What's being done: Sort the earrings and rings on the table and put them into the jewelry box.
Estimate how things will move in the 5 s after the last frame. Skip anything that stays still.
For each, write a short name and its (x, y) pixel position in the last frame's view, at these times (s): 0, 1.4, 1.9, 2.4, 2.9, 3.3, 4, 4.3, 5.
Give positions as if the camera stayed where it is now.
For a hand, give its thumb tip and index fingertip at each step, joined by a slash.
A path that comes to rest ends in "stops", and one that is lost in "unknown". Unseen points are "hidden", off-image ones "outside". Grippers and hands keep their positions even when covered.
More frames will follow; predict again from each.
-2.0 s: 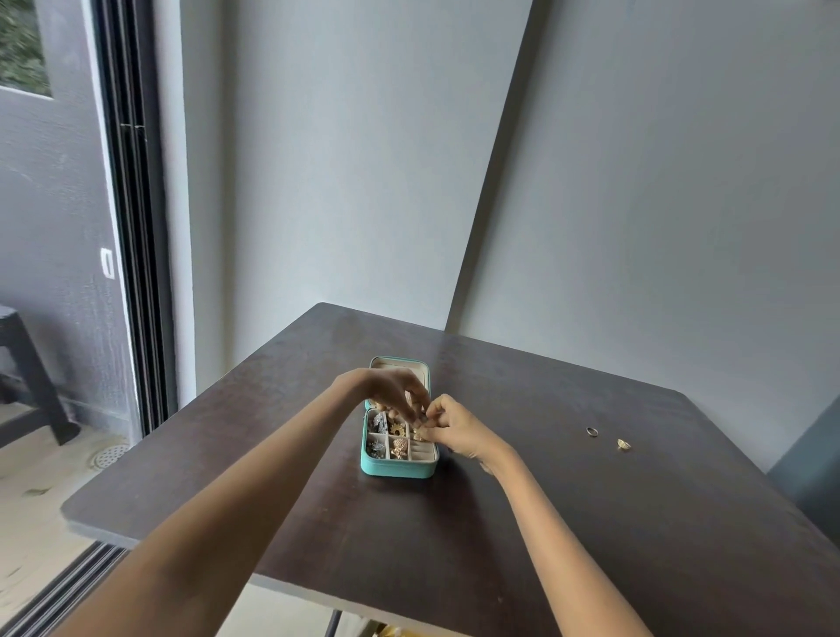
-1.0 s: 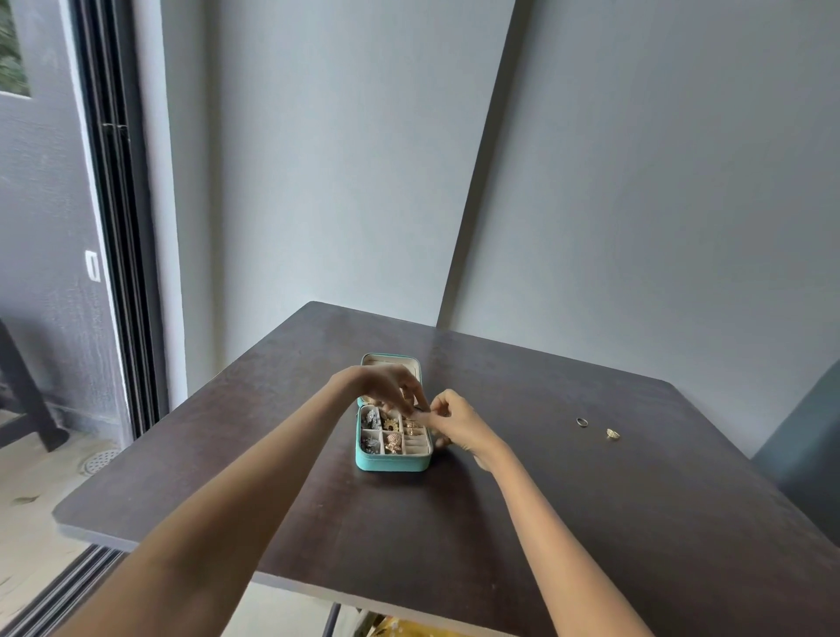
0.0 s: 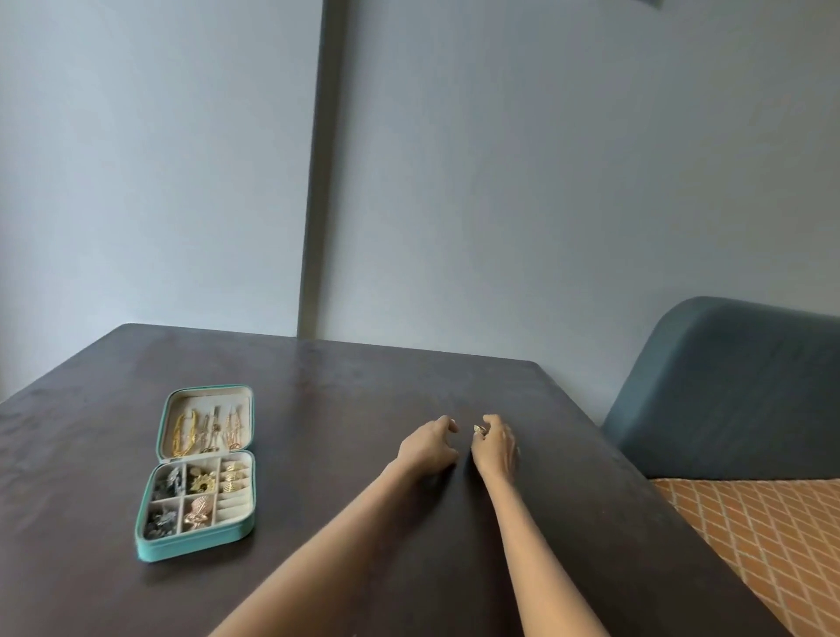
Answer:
teal jewelry box: (201, 475) (201, 475) (201, 475) (201, 475) (201, 475) (201, 475) (207, 495) stops
chunky gold ring: (479, 429) (242, 438) (220, 494) (223, 492) (224, 495) hidden hidden hidden hidden
left hand: (450, 451)/(452, 428) (248, 441)/(251, 440) (236, 475)/(243, 462) (238, 478)/(240, 462) (241, 480)/(241, 462) (245, 459)/(239, 455) (241, 464)/(243, 444) (232, 449)/(238, 433) (244, 454)/(248, 439)
right hand: (483, 432)/(485, 423) (260, 441)/(261, 428) (240, 496)/(229, 485) (239, 487)/(245, 472) (246, 490)/(253, 472) (250, 479)/(260, 469) (241, 477)/(264, 466) (245, 473)/(266, 464) (243, 487)/(263, 470)

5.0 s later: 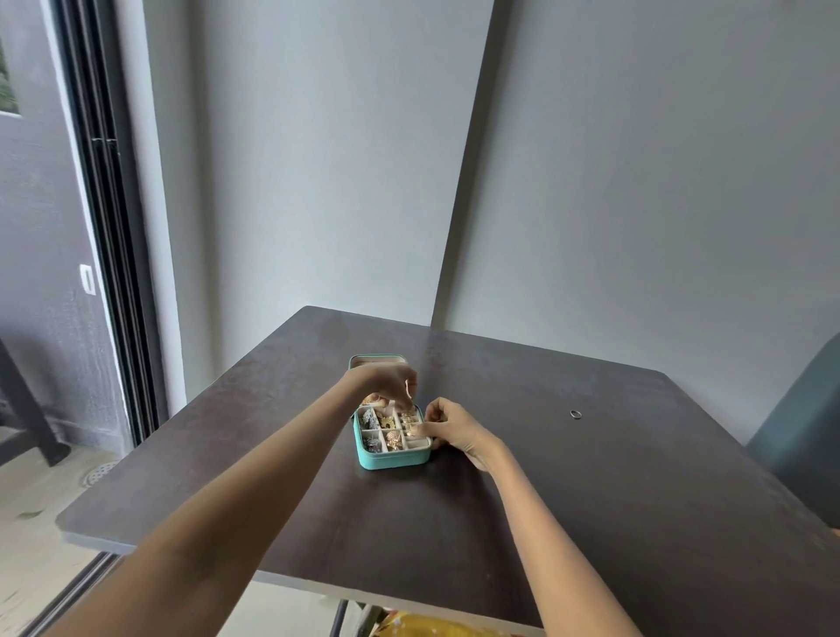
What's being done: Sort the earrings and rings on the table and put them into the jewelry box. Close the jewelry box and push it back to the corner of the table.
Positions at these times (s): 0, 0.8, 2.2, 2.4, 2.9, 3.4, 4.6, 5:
teal jewelry box: (390, 428) (388, 422) (388, 422) (388, 422) (388, 422) (388, 422) (390, 416) (417, 401)
thin silver ring: (575, 414) (578, 408) (464, 386) (423, 407) (408, 432) hidden hidden hidden
left hand: (408, 408)/(411, 397) (560, 416)/(561, 406) (452, 394)/(450, 383) (413, 412)/(418, 400) (405, 426)/(418, 415) (411, 432)/(420, 413) (351, 382)/(344, 373) (395, 374)/(391, 368)
right hand: (412, 431)/(426, 420) (580, 417)/(578, 409) (462, 394)/(460, 386) (427, 418)/(425, 409) (411, 437)/(410, 425) (414, 436)/(423, 424) (403, 395)/(423, 417) (442, 387)/(442, 400)

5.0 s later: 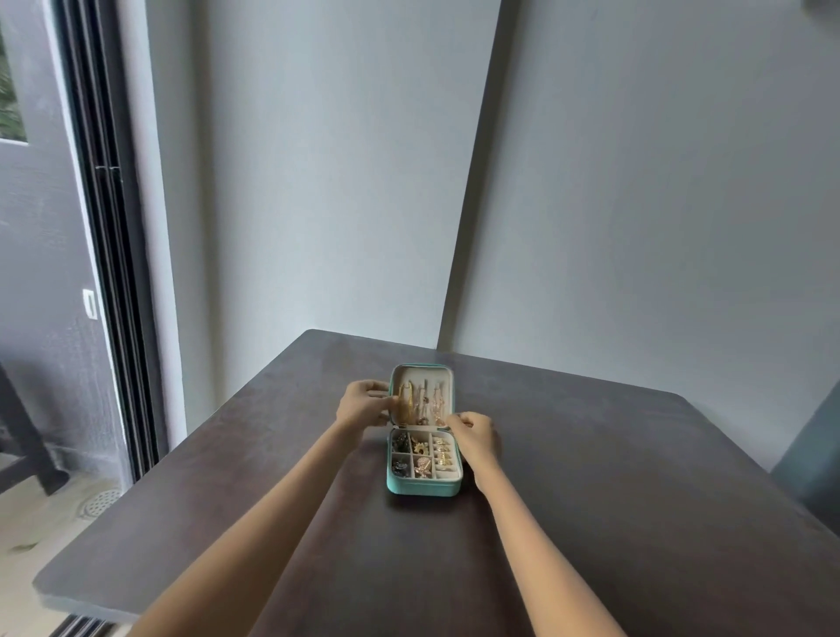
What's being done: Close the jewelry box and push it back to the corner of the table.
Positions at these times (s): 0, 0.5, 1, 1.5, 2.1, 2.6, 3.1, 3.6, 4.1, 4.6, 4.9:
teal jewelry box: (423, 432) (460, 427) (457, 443) (463, 433) (473, 410) (471, 412) (470, 413) (473, 410) (477, 401) stops
left hand: (399, 404)/(396, 397) (428, 407)/(431, 395) (427, 444)/(433, 411) (458, 467)/(440, 411) (478, 439)/(447, 388) (436, 426)/(438, 393) (432, 407)/(438, 403) (443, 419)/(440, 425) (464, 435)/(457, 434) (461, 436)/(478, 403) (459, 430)/(476, 406)
right hand: (449, 417)/(449, 432) (483, 420)/(485, 411) (487, 432)/(484, 416) (498, 421)/(487, 410) (464, 434)/(488, 403) (464, 444)/(486, 405) (464, 443)/(485, 404) (460, 437)/(487, 403) (466, 444)/(471, 422) (467, 444)/(468, 429) (463, 433)/(465, 427)

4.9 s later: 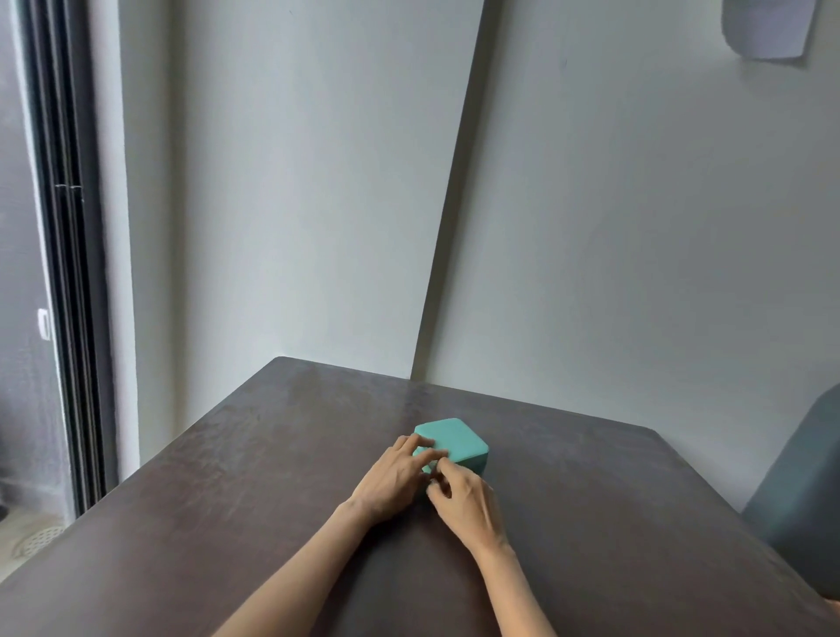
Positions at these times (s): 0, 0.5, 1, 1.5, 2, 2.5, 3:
teal jewelry box: (451, 445) (453, 446) (453, 446) (453, 448) (452, 451) (454, 451) (431, 436)
left hand: (428, 471)/(447, 445) (429, 470)/(442, 451) (446, 471)/(439, 455) (445, 463)/(439, 447) (457, 458)/(461, 440) (457, 458)/(462, 441) (429, 454)/(409, 411)
right hand: (432, 475)/(435, 468) (434, 475)/(446, 464) (449, 476)/(452, 480) (490, 463)/(494, 473) (483, 452)/(483, 457) (469, 434)/(462, 433) (450, 438)/(451, 435)

